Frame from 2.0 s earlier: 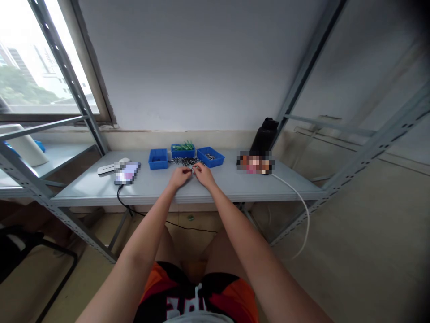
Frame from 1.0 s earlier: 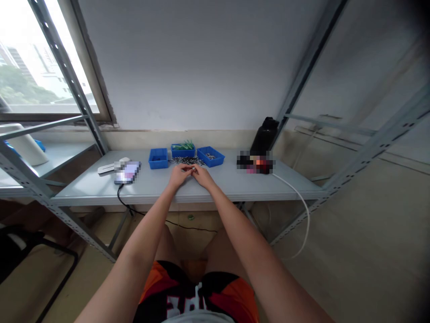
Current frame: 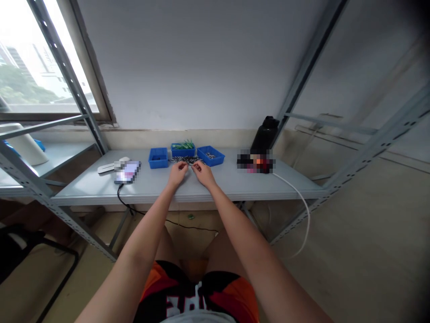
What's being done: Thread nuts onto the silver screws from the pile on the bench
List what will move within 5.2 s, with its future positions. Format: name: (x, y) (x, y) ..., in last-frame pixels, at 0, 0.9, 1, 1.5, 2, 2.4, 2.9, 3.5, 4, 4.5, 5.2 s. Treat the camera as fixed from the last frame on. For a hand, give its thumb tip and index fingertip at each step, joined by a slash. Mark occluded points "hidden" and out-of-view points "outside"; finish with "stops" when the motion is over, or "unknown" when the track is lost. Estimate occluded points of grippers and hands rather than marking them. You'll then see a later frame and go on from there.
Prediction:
silver screw: (189, 164) (159, 152) (158, 154) hidden hidden hidden hidden hidden hidden hidden hidden
left hand: (187, 166)/(189, 166) (161, 154)/(161, 155) (159, 154)/(157, 155) (180, 162)/(180, 163) (179, 159)/(179, 161) (188, 169)/(189, 173) stops

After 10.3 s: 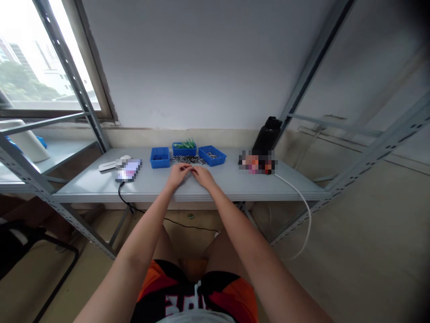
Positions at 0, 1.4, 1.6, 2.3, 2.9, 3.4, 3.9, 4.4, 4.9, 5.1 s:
left hand: (191, 168)/(193, 168) (184, 169)/(189, 166) (184, 169)/(188, 167) (184, 169)/(187, 166) (183, 169)/(186, 166) (185, 167)/(186, 166) (186, 166)/(188, 167) stops
right hand: (191, 171)/(189, 173) (201, 165)/(201, 156) (203, 163)/(207, 153) (203, 165)/(203, 156) (193, 163)/(193, 165) (193, 168)/(191, 170) (191, 170)/(190, 172) (195, 164)/(192, 164) (192, 166)/(189, 166) (191, 168)/(189, 168)

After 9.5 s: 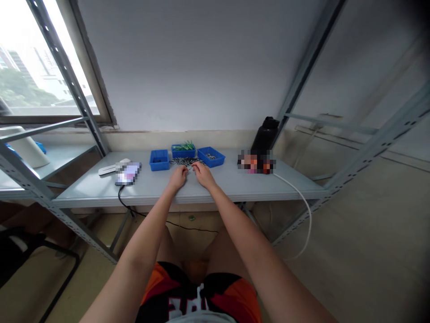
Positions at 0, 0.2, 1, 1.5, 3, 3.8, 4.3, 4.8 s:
left hand: (186, 172)/(189, 173) (186, 172)/(189, 173) (185, 172)/(188, 171) (184, 171)/(187, 170) (182, 166)/(180, 167) (184, 169)/(185, 170) (184, 170)/(186, 172) (187, 168)/(187, 168)
right hand: (195, 167)/(190, 167) (195, 170)/(190, 170) (203, 164)/(208, 153) (204, 164)/(203, 159) (203, 167)/(210, 157) (195, 170)/(192, 167) (193, 170)/(190, 173) (190, 171)/(188, 174)

